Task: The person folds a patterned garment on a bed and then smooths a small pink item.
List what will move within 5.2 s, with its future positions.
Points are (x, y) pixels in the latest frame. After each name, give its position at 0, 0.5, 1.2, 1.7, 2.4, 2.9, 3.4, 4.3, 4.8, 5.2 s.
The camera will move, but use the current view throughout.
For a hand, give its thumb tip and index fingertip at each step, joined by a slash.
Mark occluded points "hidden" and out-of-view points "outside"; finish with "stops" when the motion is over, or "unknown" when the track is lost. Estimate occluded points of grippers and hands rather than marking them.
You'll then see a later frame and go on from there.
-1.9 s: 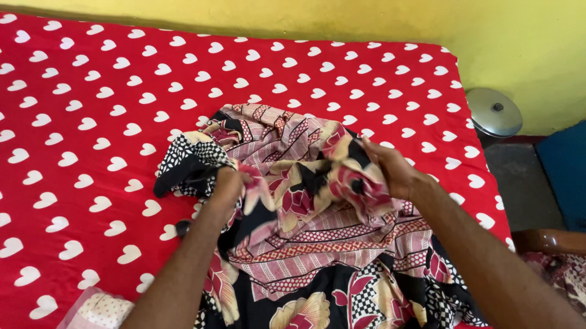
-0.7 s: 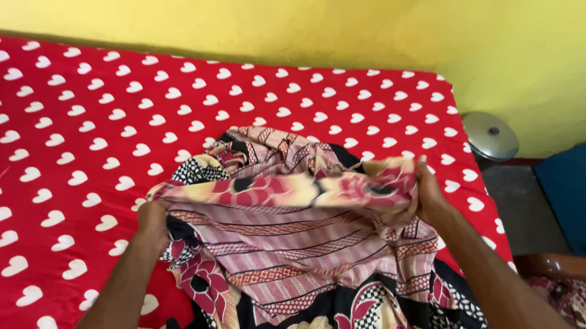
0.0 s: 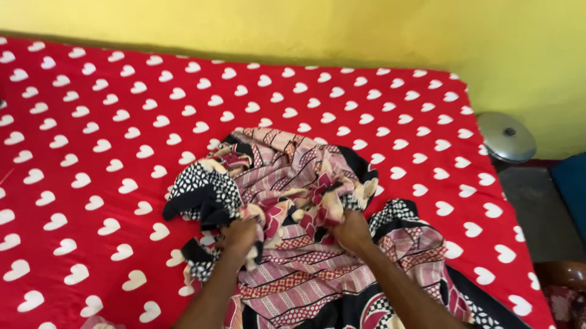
pink and black floral patterned garment: (307, 238) (321, 152) (324, 176) (322, 187) (312, 265) (304, 269) (296, 250) (312, 297) (314, 280) (317, 271)
left hand: (249, 217)/(245, 226) outside (220, 106)/(219, 107) (77, 131)/(93, 143) (118, 286)/(107, 233) (186, 319)/(174, 302) outside outside/(251, 320) (276, 233)/(273, 218) (283, 253)/(285, 248)
right hand: (326, 227)/(338, 222) (413, 35)/(413, 33) (447, 79)/(432, 94) (562, 153)/(538, 156) (498, 310)/(503, 297) (446, 326)/(449, 311) outside (403, 294)/(405, 282) (334, 210)/(340, 197) (316, 188)/(313, 185)

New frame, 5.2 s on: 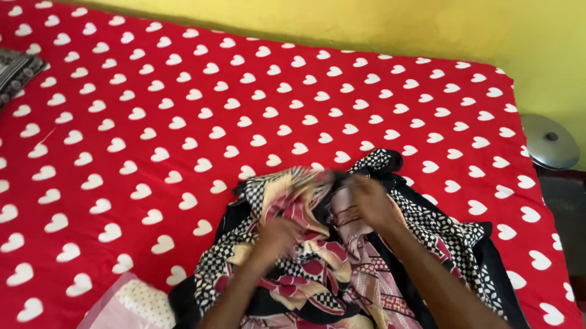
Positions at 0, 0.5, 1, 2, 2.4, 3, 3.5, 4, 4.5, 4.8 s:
pink and black floral patterned garment: (339, 260) (351, 259) (340, 255) (343, 283) (340, 295) (319, 292) (319, 282) (320, 282) (319, 265) (320, 265)
left hand: (305, 239)/(307, 234) (335, 224)/(327, 196) (288, 196)/(281, 196) (317, 197)/(340, 200) (322, 214)/(316, 194) (267, 187)/(247, 185) (192, 169)/(228, 182) (199, 167)/(198, 137) (300, 324)/(297, 297) (301, 326)/(298, 309)
right hand: (346, 178)/(342, 174) (376, 208)/(380, 191) (363, 209)/(371, 226) (362, 178)/(344, 186) (329, 204)/(333, 189) (348, 189)/(351, 173) (393, 169)/(377, 178) (361, 210)/(357, 159) (402, 202)/(396, 193) (424, 193)/(412, 190)

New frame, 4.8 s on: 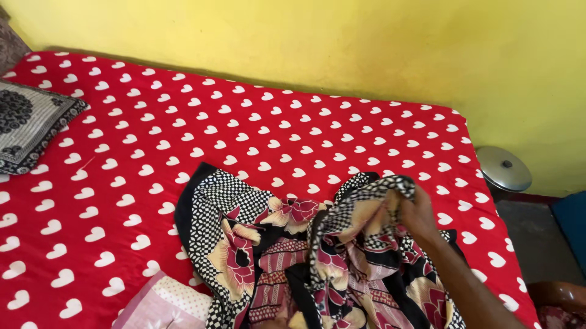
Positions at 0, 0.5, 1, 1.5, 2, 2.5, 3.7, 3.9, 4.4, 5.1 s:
pink and black floral patterned garment: (316, 260) (307, 243) (310, 246) (326, 251) (307, 224) (301, 229) (303, 221) (303, 220) (316, 238) (319, 244)
left hand: (298, 320)/(295, 307) (260, 222)/(249, 208) (245, 258)/(238, 254) (293, 256)/(292, 233) (265, 147)/(260, 137) (252, 226)/(247, 217) (277, 180)/(277, 168) (284, 174)/(295, 162) (293, 180)/(285, 172) (309, 182)/(311, 176)
right hand: (399, 195)/(390, 193) (316, 204)/(315, 187) (312, 236)/(307, 221) (348, 205)/(365, 197) (366, 184)/(387, 174) (331, 210)/(325, 197) (300, 202)/(291, 196) (301, 193)/(285, 184) (307, 205)/(291, 192) (316, 193)/(326, 189)

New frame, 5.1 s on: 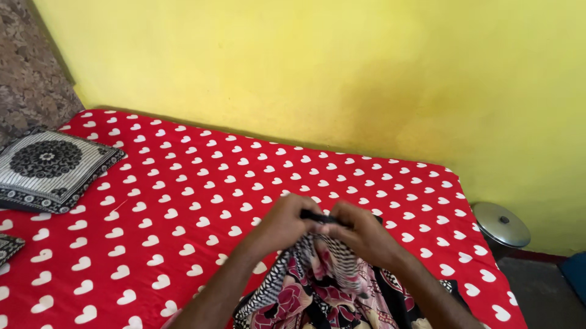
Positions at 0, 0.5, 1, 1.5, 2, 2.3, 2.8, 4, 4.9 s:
pink and black floral patterned garment: (330, 283) (332, 274) (336, 276) (338, 289) (342, 285) (342, 283) (339, 278) (331, 298) (331, 285)
left hand: (321, 225)/(322, 221) (266, 207)/(271, 203) (245, 196)/(252, 190) (303, 199)/(315, 190) (316, 217)/(314, 218) (271, 216)/(267, 219) (254, 218)/(260, 208) (311, 213)/(317, 200) (323, 200)/(332, 184)
right hand: (326, 236)/(335, 233) (375, 241)/(392, 232) (402, 253)/(412, 246) (347, 225)/(361, 222) (350, 236)/(356, 225) (399, 248)/(410, 236) (429, 217)/(414, 205) (312, 294)/(290, 277) (327, 217)/(328, 195)

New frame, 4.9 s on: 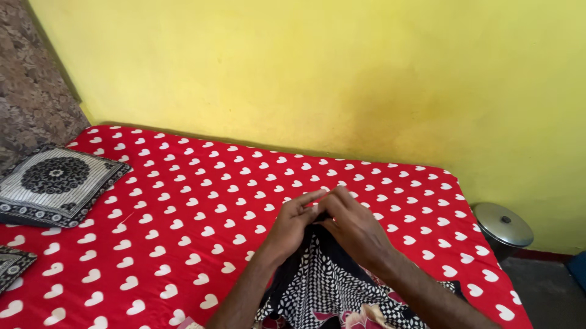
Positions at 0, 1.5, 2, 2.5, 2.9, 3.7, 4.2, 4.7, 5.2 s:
pink and black floral patterned garment: (330, 288) (307, 310) (293, 300) (304, 319) (286, 299) (284, 286) (323, 301) (342, 305) (343, 323)
left hand: (319, 206)/(327, 190) (171, 325)/(167, 320) (116, 277)/(126, 259) (119, 238)/(123, 223) (91, 248)/(102, 243) (117, 231)/(125, 219) (325, 224)/(318, 224) (307, 228)/(299, 231) (281, 251)/(284, 235)
right hand: (323, 222)/(323, 200) (294, 256)/(289, 247) (290, 251)/(291, 244) outside/(259, 293) (280, 260)/(280, 261) (314, 232)/(328, 230) (327, 238)/(343, 230) (367, 257)/(367, 256) (348, 283)/(341, 281)

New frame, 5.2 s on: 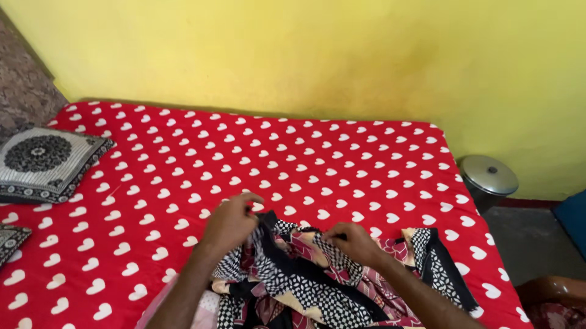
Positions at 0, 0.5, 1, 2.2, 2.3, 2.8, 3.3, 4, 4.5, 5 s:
pink and black floral patterned garment: (320, 279) (321, 287) (327, 295) (319, 266) (320, 262) (320, 252) (323, 250) (320, 252) (322, 270) (329, 261)
left hand: (256, 217)/(260, 201) (284, 207)/(278, 216) (286, 242)/(287, 235) (232, 206)/(232, 209) (233, 203)/(233, 206) (237, 192)/(230, 180) (267, 168)/(262, 180) (245, 191)/(241, 188) (325, 211)/(328, 215) (339, 228)/(319, 198)
right hand: (328, 242)/(322, 241) (333, 238)/(339, 237) (372, 296)/(378, 298) (340, 210)/(346, 213) (346, 195)/(349, 201) (366, 191)/(360, 192) (362, 233)/(376, 232) (411, 211)/(418, 202) (372, 219)/(360, 205) (385, 196)/(379, 187)

